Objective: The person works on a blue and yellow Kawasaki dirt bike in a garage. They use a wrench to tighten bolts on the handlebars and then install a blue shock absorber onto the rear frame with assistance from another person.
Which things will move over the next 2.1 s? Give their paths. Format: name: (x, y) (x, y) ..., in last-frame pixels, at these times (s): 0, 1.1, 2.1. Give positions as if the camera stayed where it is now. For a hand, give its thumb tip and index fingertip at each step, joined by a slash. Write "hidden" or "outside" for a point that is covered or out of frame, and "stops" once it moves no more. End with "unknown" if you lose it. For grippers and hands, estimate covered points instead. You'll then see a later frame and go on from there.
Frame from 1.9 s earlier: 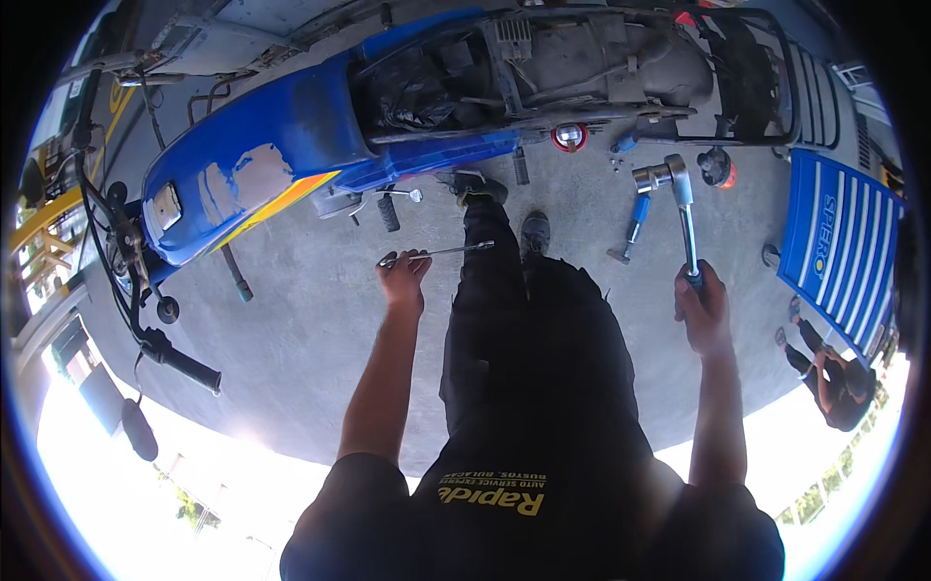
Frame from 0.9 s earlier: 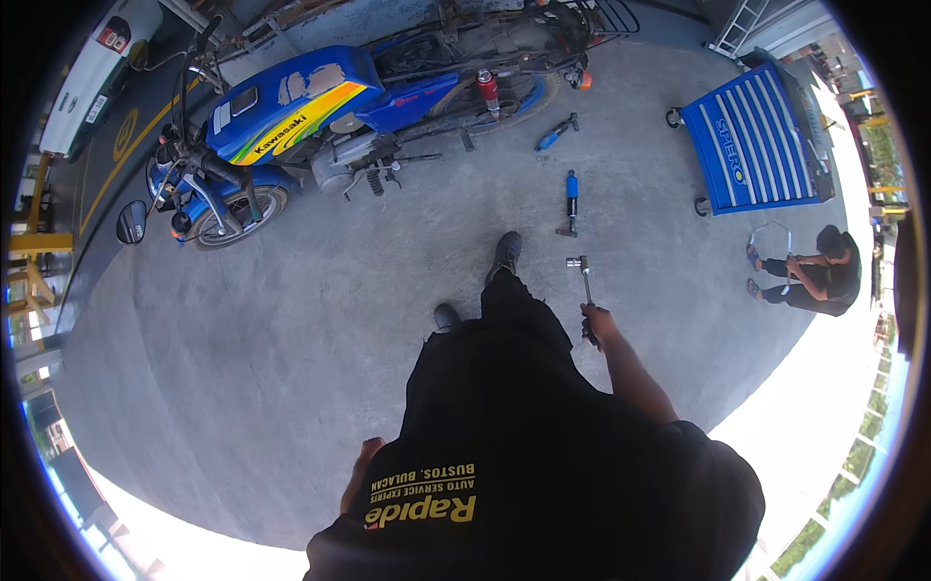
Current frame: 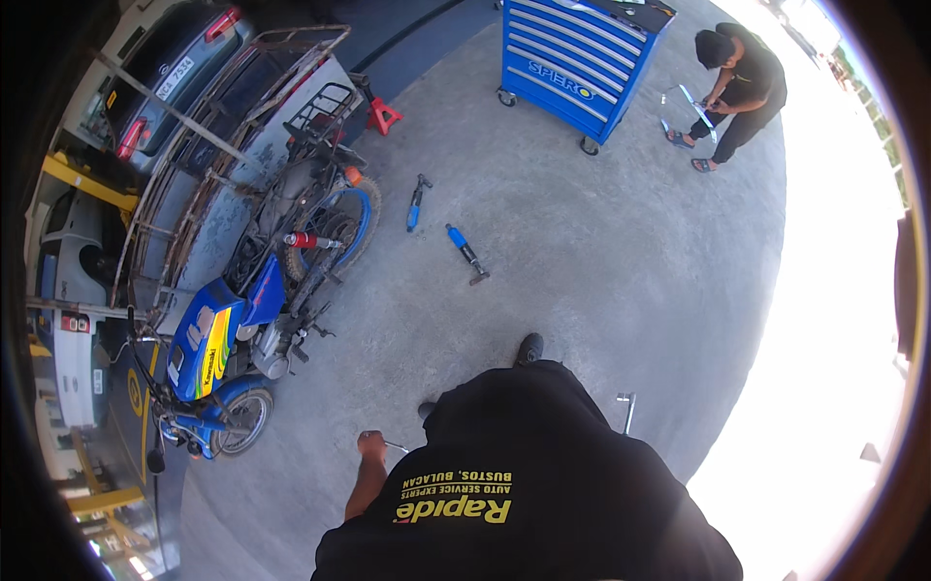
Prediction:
chrome ratchet with socket: (628, 415) (686, 105) (660, 15)
silver combination wrench: (393, 444) (605, 43) (641, 21)
left hand: (381, 438)/(379, 438) (608, 21)/(603, 14) (583, 65)/(577, 61)
right hand: (621, 433)/(626, 441) (684, 119)/(686, 126) (654, 17)/(656, 22)

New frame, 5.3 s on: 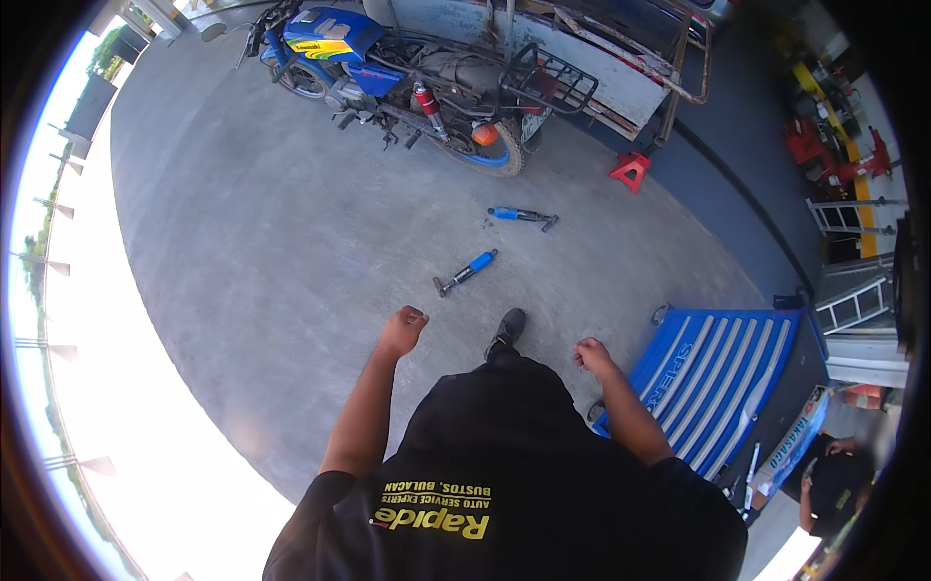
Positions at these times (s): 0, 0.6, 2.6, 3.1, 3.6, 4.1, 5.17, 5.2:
left hand: (422, 316)/(417, 318) (375, 333)/(376, 344) (237, 297)/(243, 299) (246, 290)/(252, 293) (254, 260)/(260, 264) (285, 223)/(281, 228) (269, 191)/(263, 197) (274, 190)/(268, 195)
right hand: (573, 345)/(573, 348) (539, 349)/(537, 356) (361, 364)/(362, 370) (345, 387)/(346, 394) (351, 358)/(352, 375) (343, 360)/(342, 371) (319, 289)/(315, 299) (321, 287)/(318, 297)

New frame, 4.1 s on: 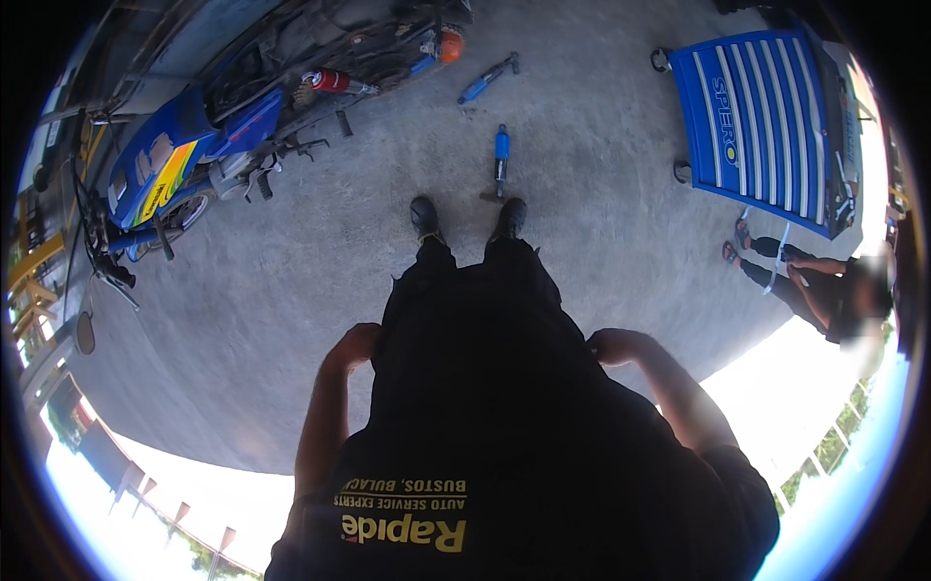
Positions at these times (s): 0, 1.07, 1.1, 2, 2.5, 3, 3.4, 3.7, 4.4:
blue shock absorber: (500, 163) (500, 163) (500, 163) (507, 155) (520, 148) (511, 100) (443, 99) (426, 78) (437, 62)
left hand: (389, 336)/(388, 342) (337, 338)/(337, 347) (337, 331)/(337, 340) (303, 52)/(286, 40) (316, 52)/(293, 40) (314, 58)/(294, 49) (407, 120)/(404, 117) (412, 97)/(422, 94) (406, 89)/(418, 89)
right hand: (587, 360)/(593, 366) (500, 342)/(502, 349) (497, 337)/(500, 344) (502, 177)/(515, 177) (517, 169)/(530, 160) (488, 99)/(502, 87) (416, 96)/(429, 81) (404, 86)/(412, 74) (405, 77)/(414, 63)

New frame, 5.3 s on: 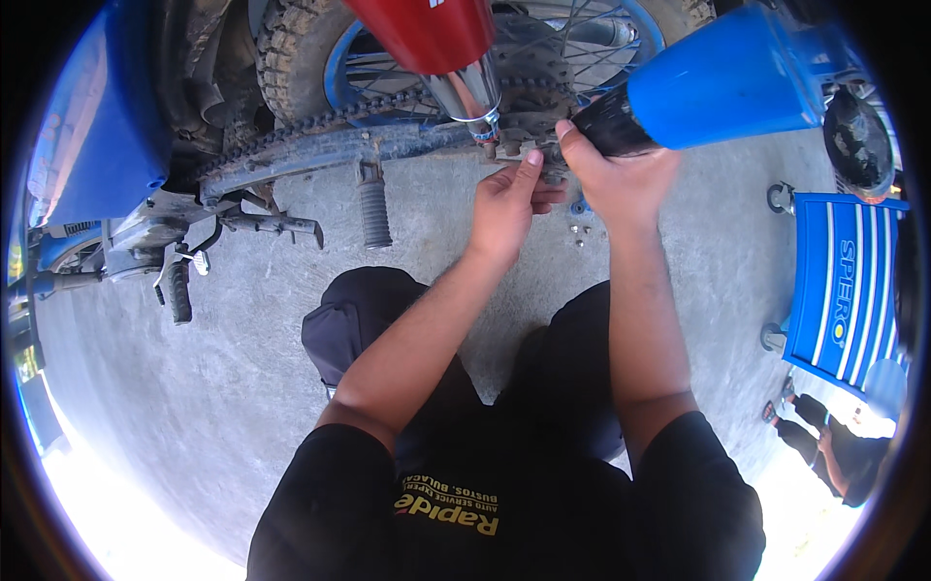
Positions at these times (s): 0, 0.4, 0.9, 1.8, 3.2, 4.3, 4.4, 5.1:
blue shock absorber: (666, 107) (662, 99) (701, 122) (691, 115) (576, 41) (637, 34) (637, 33) (586, 24)
left hand: (532, 155)/(550, 176) (524, 143)/(552, 168) (525, 138)/(551, 162) (558, 163)/(569, 185) (539, 157)/(562, 166) (561, 157)/(577, 178) (562, 158)/(577, 179) (558, 158)/(567, 178)
right hand: (561, 128)/(593, 110) (552, 128)/(588, 96) (584, 118)/(638, 86) (567, 118)/(615, 81) (520, 102)/(556, 47) (540, 96)/(571, 43) (542, 99)/(573, 45) (536, 92)/(550, 42)

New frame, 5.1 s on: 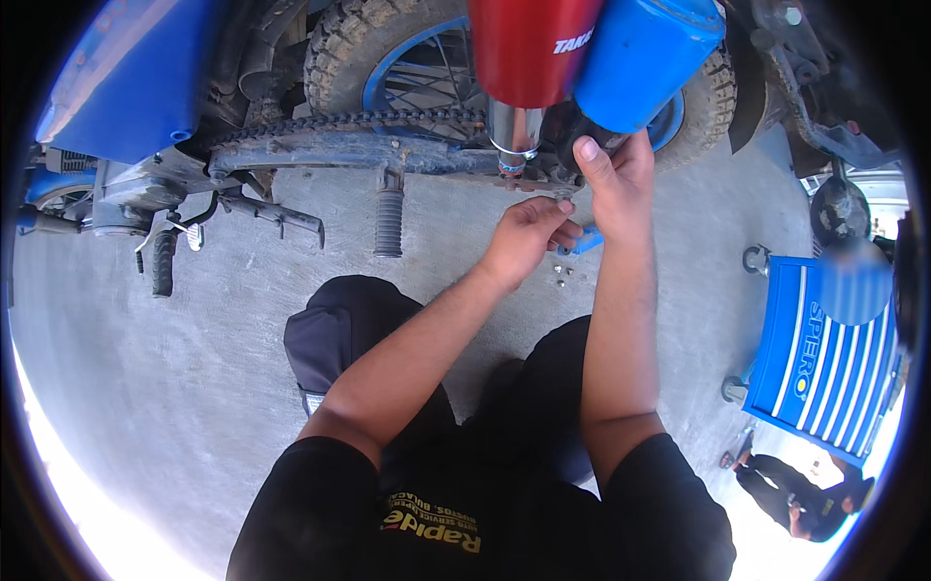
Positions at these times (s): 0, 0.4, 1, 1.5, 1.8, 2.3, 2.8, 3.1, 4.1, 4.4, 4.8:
blue shock absorber: (623, 84) (613, 85) (594, 90) (596, 93) (592, 93) (583, 92) (571, 72) (610, 47) (606, 45) (594, 39) (604, 40)
left hand: (567, 200)/(570, 219) (562, 210)/(567, 217) (559, 209)/(564, 218) (561, 204)/(562, 219) (559, 203)/(562, 219) (554, 201)/(556, 220) (560, 240)/(548, 238) (658, 55)/outside unknown
right hand: (575, 139)/(590, 95) (571, 141)/(587, 93) (566, 149)/(581, 100) (566, 157)/(576, 105) (573, 156)/(583, 101) (568, 151)/(585, 102) (569, 146)/(584, 98) (606, 99)/(611, 25) (531, 55)/outside (532, 61)/outside (550, 59)/outside

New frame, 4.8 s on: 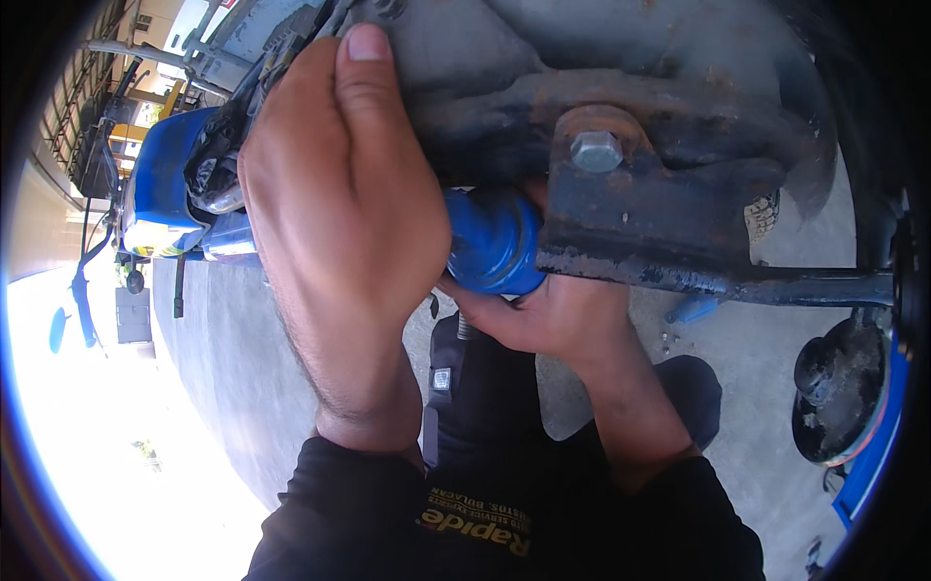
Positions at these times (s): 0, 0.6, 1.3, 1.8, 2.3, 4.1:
blue shock absorber: (490, 243) (531, 193) (528, 163) (526, 162) (537, 207) (570, 225)
left hand: (374, 29)/(359, 53) (372, 24)/(370, 46) (395, 145)/(352, 149) (431, 151)/(376, 104) (347, 107)/(344, 104) (346, 126)/(345, 124)
right hand: (440, 284)/(484, 190) (455, 259)/(511, 179) (446, 233)/(508, 156) (452, 244)/(509, 167) (467, 289)/(530, 196) (486, 280)/(541, 193)

